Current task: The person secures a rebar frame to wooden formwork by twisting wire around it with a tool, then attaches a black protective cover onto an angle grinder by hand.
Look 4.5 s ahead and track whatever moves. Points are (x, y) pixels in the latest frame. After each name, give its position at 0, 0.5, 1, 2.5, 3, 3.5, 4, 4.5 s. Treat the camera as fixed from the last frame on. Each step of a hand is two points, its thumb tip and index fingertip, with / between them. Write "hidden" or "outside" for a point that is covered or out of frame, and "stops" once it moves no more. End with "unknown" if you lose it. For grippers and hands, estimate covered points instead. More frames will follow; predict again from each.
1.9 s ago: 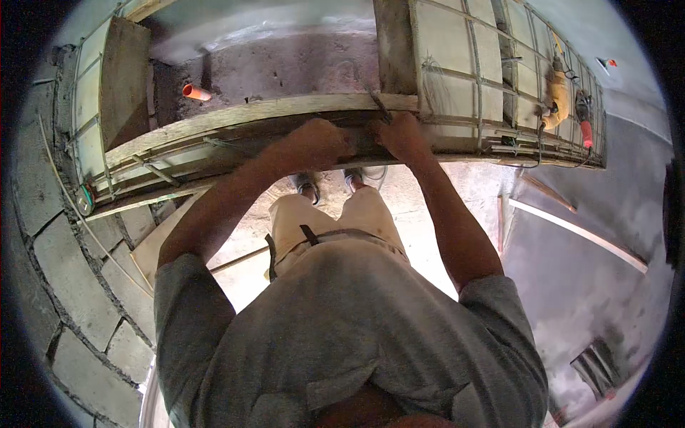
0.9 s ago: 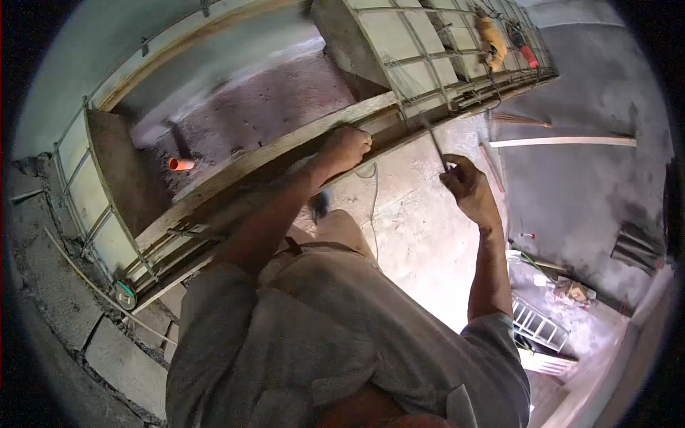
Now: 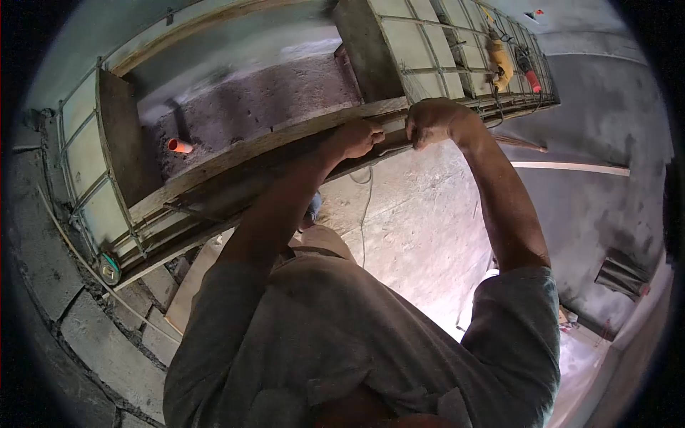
metal rebar tying hook: (400, 144) (396, 143) (387, 172) (366, 121) (398, 125) (367, 123) (405, 125) (425, 130)
left hand: (377, 141)/(381, 136) (377, 138)/(380, 138) (368, 147)/(385, 143) (365, 144)/(365, 136) (385, 172)/(376, 146) (372, 152)/(367, 150) (372, 136)/(364, 134) (375, 142)/(370, 142)
right hand: (420, 145)/(416, 135) (414, 138)/(417, 134) (398, 186)/(400, 182) (348, 101)/(344, 101) (418, 84)/(419, 82) (338, 113)/(332, 118) (423, 82)/(414, 85) (448, 101)/(433, 104)

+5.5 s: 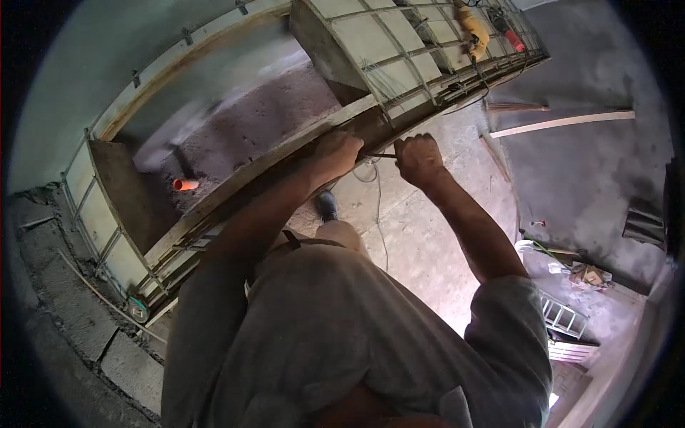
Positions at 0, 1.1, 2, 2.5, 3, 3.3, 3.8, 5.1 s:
metal rebar tying hook: (387, 156) (420, 79) (381, 66) (366, 47) (422, 8) (288, 95) (241, 169) (306, 169)
short piece of tie wire: hidden hidden hidden hidden hidden (314, 182) (228, 181) (262, 182)
left hand: (353, 146)/(354, 147) (199, 239)/(192, 228) (232, 266)/(225, 260) (198, 259)/(191, 250) (194, 256)/(185, 245) (293, 158)/(283, 135) (198, 149)/(213, 151) (261, 181)/(250, 163)
right hand: (396, 154)/(403, 148) (412, 95)/(411, 97) (389, 82)/(386, 77) (373, 57)/(368, 53) (406, 26)/(402, 24) (306, 135)/(303, 132) (237, 199)/(235, 184) (308, 185)/(311, 182)

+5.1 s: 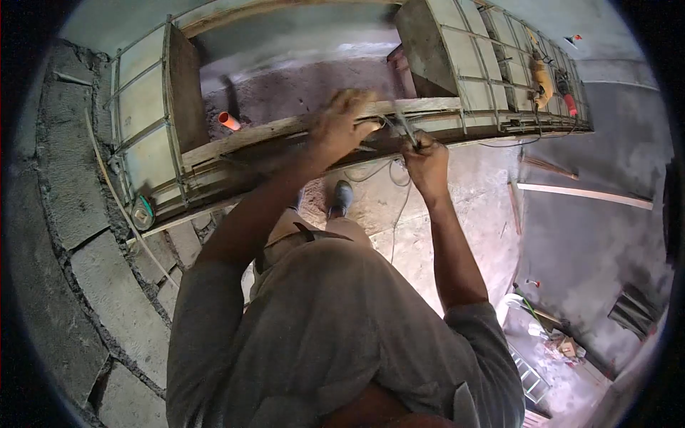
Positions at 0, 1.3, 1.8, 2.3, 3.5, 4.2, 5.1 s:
metal rebar tying hook: (407, 128) (365, 145) (374, 147) (379, 142) (386, 129) (386, 133) (379, 114)
short piece of tie wire: (371, 119) hidden hidden hidden (356, 150) (362, 151) (369, 143)
left hand: (370, 117)/(369, 98) (327, 146)/(329, 137) (350, 148)/(357, 144) (359, 139)/(353, 135) (352, 126)/(358, 116) (350, 140)/(358, 132) (362, 159)/(361, 157)
right hand: (403, 142)/(406, 142) (384, 142)/(386, 141) (381, 148)/(383, 142) (392, 149)/(395, 141) (382, 144)/(388, 147) (374, 149)/(377, 152) (372, 137)/(374, 140)

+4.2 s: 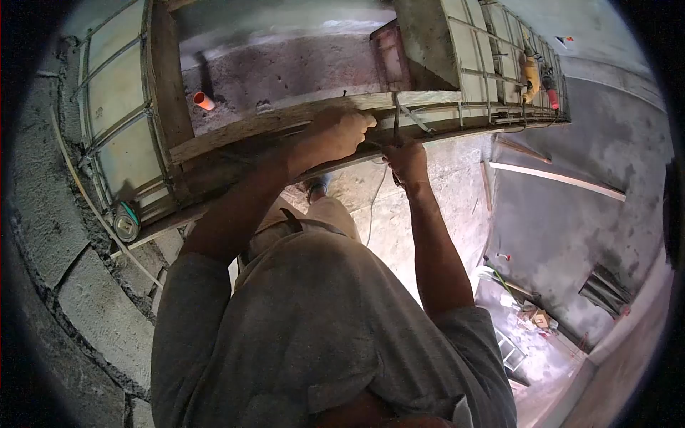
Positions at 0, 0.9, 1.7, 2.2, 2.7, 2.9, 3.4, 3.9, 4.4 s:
metal rebar tying hook: (396, 126) (392, 107) (389, 112) (381, 119) (458, 121) (447, 138) (411, 156) (413, 144) (406, 139)
left hand: (362, 133)/(370, 125) (374, 153)/(372, 150) (373, 150)/(372, 144) (379, 140)/(377, 130) (379, 138)/(374, 132) (378, 134)/(373, 130) (378, 133)/(378, 128) (368, 132)/(377, 122) (369, 138)/(385, 129)
right hand: (384, 142)/(386, 144) (383, 130)/(385, 133) (387, 134)/(387, 128) (385, 134)/(388, 129) (452, 141)/(449, 140) (448, 158)/(448, 152) (432, 164)/(433, 160) (436, 148)/(434, 146) (427, 146)/(429, 145)

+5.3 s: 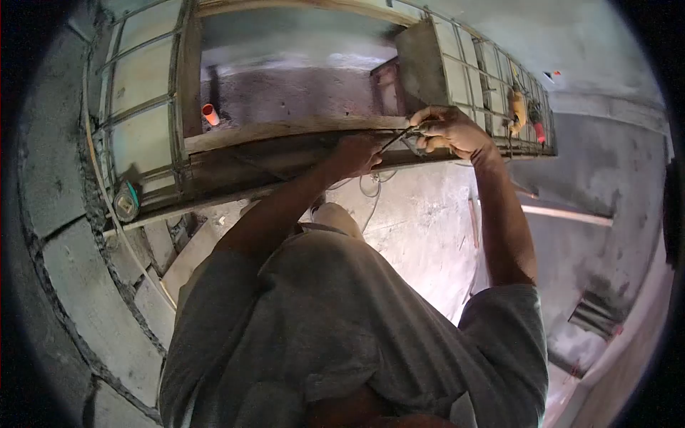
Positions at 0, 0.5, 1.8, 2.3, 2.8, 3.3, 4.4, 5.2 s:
metal rebar tying hook: (398, 136) (402, 134) (400, 177) (368, 183) (337, 168) (312, 125) hidden (407, 122)
left hand: (377, 160)/(377, 148) (378, 162)/(374, 147) (381, 146)/(369, 138) (380, 152)/(374, 145) (324, 149)/(325, 143) (278, 161)/(276, 151) (388, 173)/(385, 154) (390, 171)/(385, 162)
right hand: (420, 132)/(413, 122) (416, 102)/(417, 107) (399, 181)/(410, 192) (350, 194)/(359, 188) (333, 202)/(336, 185) (323, 133)/(316, 123) (391, 81)/(395, 83) (429, 95)/(417, 96)

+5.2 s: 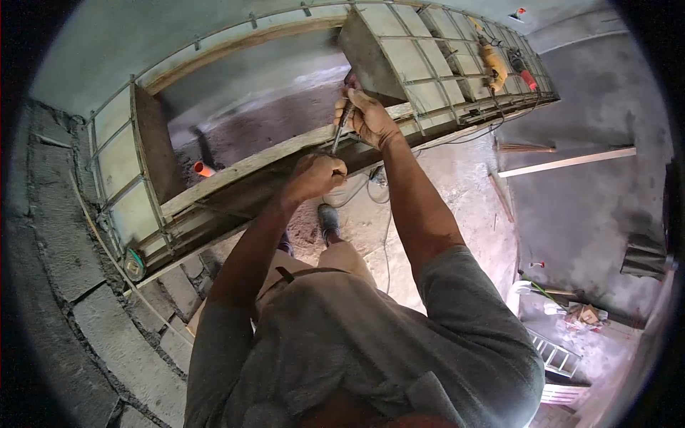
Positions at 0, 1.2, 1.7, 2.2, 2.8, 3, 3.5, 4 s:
metal rebar tying hook: (341, 124) (319, 153) (318, 148) (350, 142) (386, 107) (396, 98) (415, 82) (443, 85)
left hand: (344, 180)/(339, 172) (319, 181)/(313, 167) (324, 184)/(307, 174) (322, 176)/(309, 167) (311, 180)/(304, 170) (312, 176)/(305, 168) (316, 171)/(315, 158) (271, 236)/(266, 228)
right hand: (353, 87)/(343, 94) (301, 129)/(297, 133) (297, 105)/(299, 111) (369, 101)/(361, 106) (280, 179)/(276, 160) (356, 110)/(356, 93) (419, 77)/(420, 70) (436, 50)/(437, 48)

